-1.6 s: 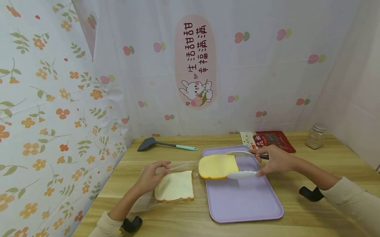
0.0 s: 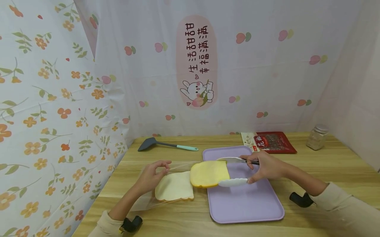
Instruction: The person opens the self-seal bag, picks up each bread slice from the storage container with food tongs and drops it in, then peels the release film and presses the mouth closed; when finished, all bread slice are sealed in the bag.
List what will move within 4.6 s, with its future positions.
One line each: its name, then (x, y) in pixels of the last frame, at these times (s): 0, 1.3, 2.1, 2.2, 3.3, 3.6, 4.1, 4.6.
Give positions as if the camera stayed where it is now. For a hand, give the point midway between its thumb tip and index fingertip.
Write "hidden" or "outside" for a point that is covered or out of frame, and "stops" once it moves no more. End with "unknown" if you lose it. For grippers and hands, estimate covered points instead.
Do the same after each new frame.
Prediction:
white-tipped metal tongs: (256, 172) (237, 177) (228, 178) (227, 178) (220, 179) stops
yellow bread slice: (209, 173) (190, 180) (181, 181) (180, 181) (175, 182) stops
right hand: (253, 177) (233, 182) (223, 184) (222, 184) (215, 185) stops

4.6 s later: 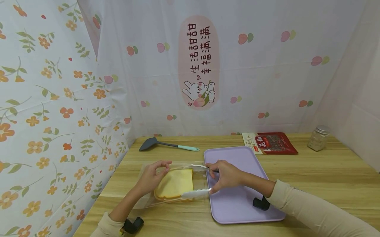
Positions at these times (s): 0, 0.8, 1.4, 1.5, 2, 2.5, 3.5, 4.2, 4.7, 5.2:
white-tipped metal tongs: (220, 180) (220, 180) (220, 180) (220, 179) (219, 182) (224, 184) (231, 186) (245, 188) (263, 185) (281, 183)
right hand: (215, 187) (213, 187) (211, 187) (211, 187) (212, 189) (216, 191) (222, 192) (237, 192) (255, 188) (271, 185)

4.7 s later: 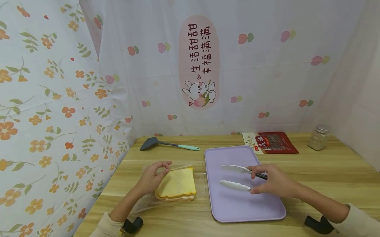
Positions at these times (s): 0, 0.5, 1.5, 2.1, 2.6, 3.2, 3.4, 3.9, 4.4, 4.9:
white-tipped metal tongs: (263, 184) (281, 182) (304, 178) (309, 178) stops
left hand: (170, 172) (171, 172) (172, 173) (174, 174) (175, 175) (177, 175) (177, 174) (182, 164) (186, 162) (191, 166)
right hand: (255, 187) (271, 184) (295, 177) (299, 179) (299, 177) (279, 169) (263, 175) (225, 193) (203, 201) (200, 208)

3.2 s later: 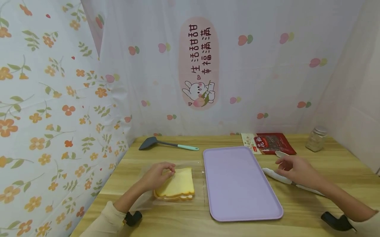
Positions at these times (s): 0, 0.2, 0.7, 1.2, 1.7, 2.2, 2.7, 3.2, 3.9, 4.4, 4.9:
clear self-seal bag: (172, 184) (171, 184) (171, 184) (171, 184) (172, 184) (172, 184) (170, 189) (170, 188) (171, 191) stops
left hand: (176, 175) (176, 173) (181, 164) (185, 162) (190, 165) (190, 167) (188, 170) (190, 168) (192, 165) (202, 169) (201, 168)
right hand: (277, 169) (262, 175) (224, 192) (202, 200) (198, 208) (196, 212) (197, 221) (196, 212) (195, 213) (202, 200) (209, 181)

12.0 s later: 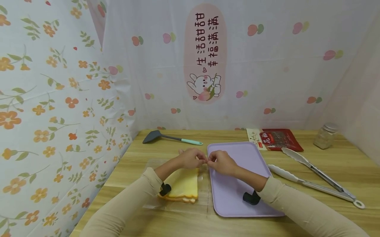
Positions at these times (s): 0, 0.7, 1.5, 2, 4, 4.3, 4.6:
thin release film strip: hidden (207, 183) (208, 188) (208, 201) hidden outside hidden
left hand: (208, 163) (206, 161) (206, 162) (205, 162) (202, 160) stops
right hand: (212, 164) (211, 168) (215, 183) (220, 199) unknown

